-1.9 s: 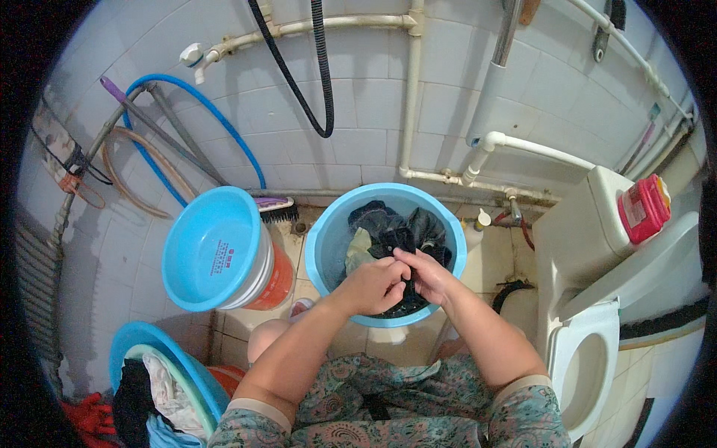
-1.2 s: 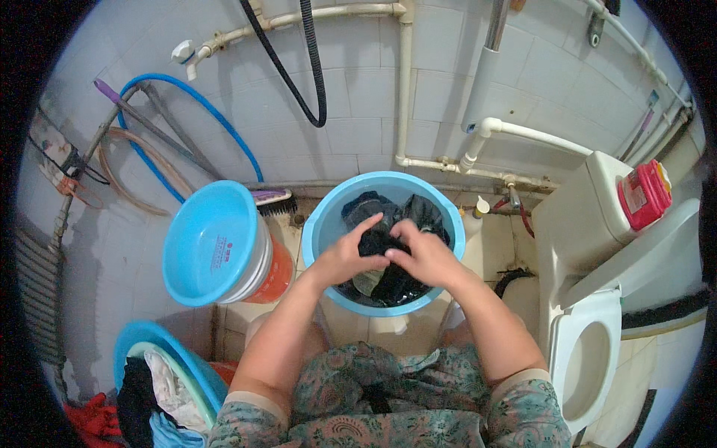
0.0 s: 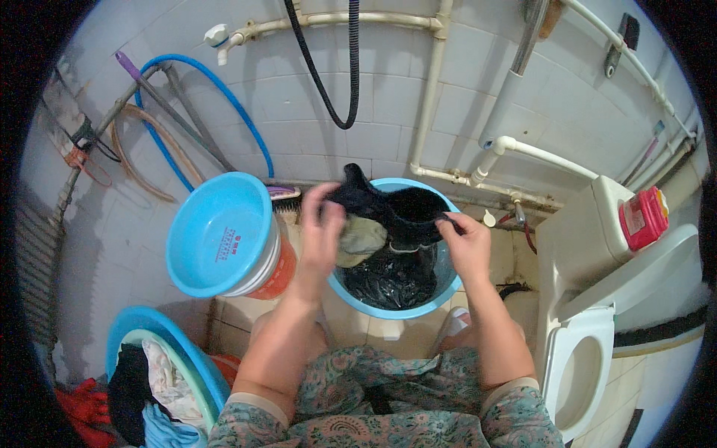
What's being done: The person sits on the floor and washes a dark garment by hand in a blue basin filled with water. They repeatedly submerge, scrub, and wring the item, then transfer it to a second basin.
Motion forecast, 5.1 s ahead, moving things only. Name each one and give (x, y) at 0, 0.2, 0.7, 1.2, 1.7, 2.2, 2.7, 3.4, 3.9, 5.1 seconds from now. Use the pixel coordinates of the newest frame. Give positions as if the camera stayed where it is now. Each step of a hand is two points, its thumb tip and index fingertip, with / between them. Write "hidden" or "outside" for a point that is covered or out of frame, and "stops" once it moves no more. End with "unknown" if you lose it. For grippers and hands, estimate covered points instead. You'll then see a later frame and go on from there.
dark garment: (387, 233) (388, 242) (375, 239) (398, 237) (337, 221) (312, 206) (341, 206) (383, 243) (404, 258) (401, 238)
left hand: (332, 211)/(321, 186) (410, 262)/(383, 208) (358, 232)/(360, 208) (410, 271)/(393, 205) (294, 190)/(310, 181) (247, 202)/(271, 180) (274, 191)/(299, 176) (352, 233)/(340, 232) (344, 217)/(339, 212) (401, 243)/(369, 182)
right hand: (433, 225)/(436, 217) (404, 242)/(406, 230) (399, 266)/(415, 205) (417, 228)/(411, 201) (407, 257)/(423, 207) (344, 260)/(365, 211) (426, 168)/(422, 155) (415, 209)/(405, 182) (402, 267)/(406, 225) (426, 181)/(414, 167)

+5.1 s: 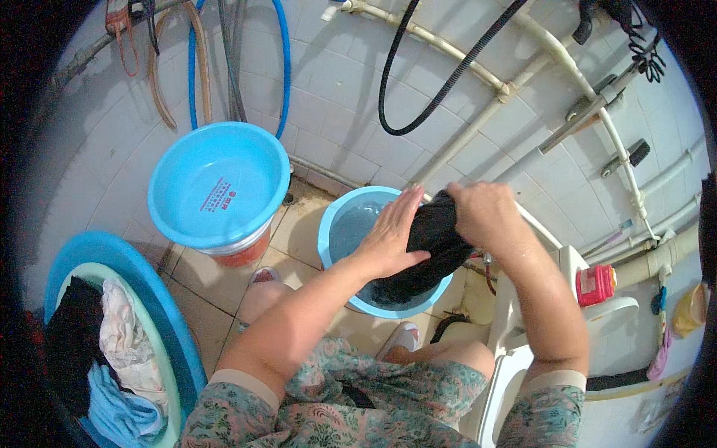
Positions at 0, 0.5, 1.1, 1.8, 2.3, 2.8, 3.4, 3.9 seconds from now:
dark garment: (429, 246) (400, 249) (389, 253) (382, 264) (380, 257) (442, 227) (450, 209) (403, 230)
left hand: (422, 251)/(419, 192) (404, 236)/(405, 215) (383, 196)/(371, 170) (356, 179)/(341, 173) (371, 201)/(365, 189) (408, 252)/(387, 188) (393, 202)/(379, 177) (399, 219)/(395, 195)
right hand: (467, 209)/(460, 196) (408, 252)/(425, 219) (442, 226)/(432, 203) (375, 265)/(378, 238) (387, 262)/(390, 246) (493, 198)/(501, 157) (517, 220)/(535, 188) (409, 269)/(449, 213)

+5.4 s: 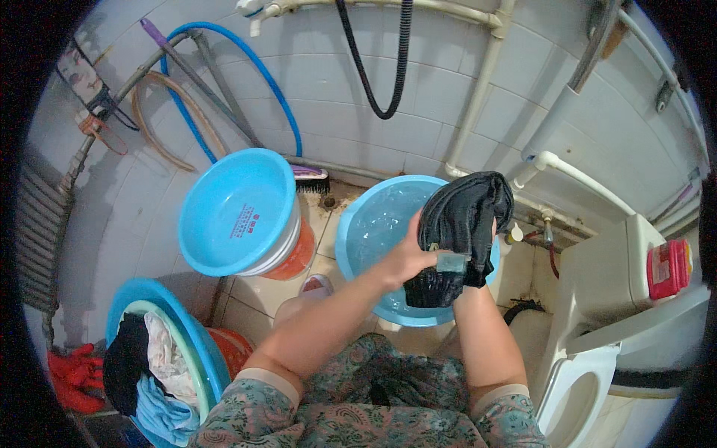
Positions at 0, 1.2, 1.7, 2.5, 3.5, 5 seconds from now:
dark garment: (459, 235) (443, 243) (445, 226) (445, 209) (419, 209) (426, 223)
left hand: (451, 254)/(430, 207) (420, 265)/(416, 215) (412, 231)/(396, 175) (384, 197)/(416, 193) (366, 175)/(398, 177) (374, 177)/(404, 178)
right hand: (486, 207)/(465, 197) (479, 204)/(472, 206) (494, 198)/(501, 187) (505, 204)/(503, 182) (481, 197)/(452, 202) (494, 211)/(466, 209)

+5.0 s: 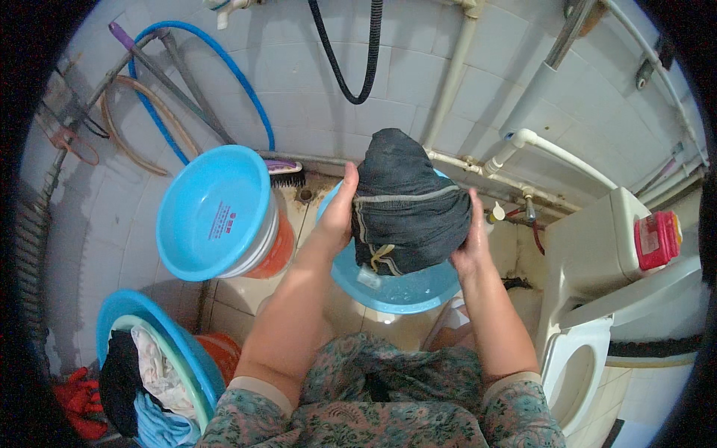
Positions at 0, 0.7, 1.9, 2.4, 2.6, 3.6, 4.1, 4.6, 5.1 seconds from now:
dark garment: (406, 207) (430, 202) (414, 195) (382, 192) (372, 191) (415, 184) (422, 196) (276, 160) (211, 219)
left hand: (348, 164)/(379, 164) (381, 210)/(432, 224) (394, 203)/(405, 190) (351, 183)/(367, 183) (332, 179)/(356, 178) (252, 219)/(270, 215) (288, 200)/(306, 205) (212, 204)/(238, 180) (197, 205)/(212, 191)
right hand: (474, 190)/(445, 191) (474, 195)/(488, 176) (434, 212)/(410, 208) (431, 203)/(402, 210) (427, 197)/(396, 204) (490, 179)/(465, 171) (492, 188)/(468, 180) (392, 197)/(375, 172) (470, 180)/(464, 176)

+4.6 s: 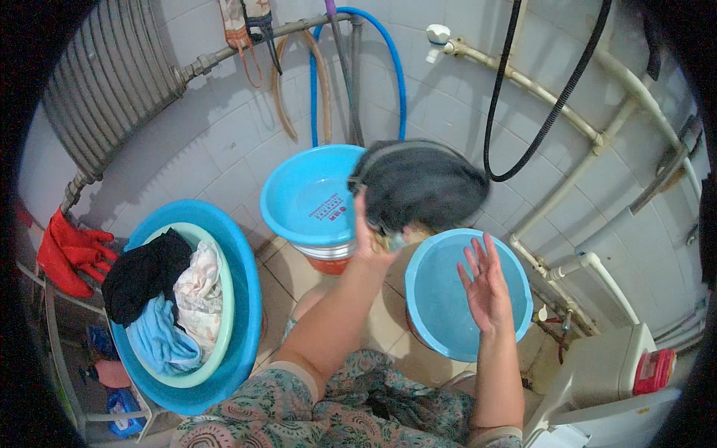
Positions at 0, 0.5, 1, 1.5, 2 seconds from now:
dark garment: (417, 188) (320, 199) stops
left hand: (362, 191)/(386, 186) (326, 182)/(342, 179) (439, 226)/(443, 224) (445, 269)/(437, 258) (424, 256)/(414, 233)
right hand: (501, 261)/(489, 238) (541, 276)/(538, 271) (438, 308)/(447, 300) (476, 305)/(482, 303) (519, 315)/(541, 303)

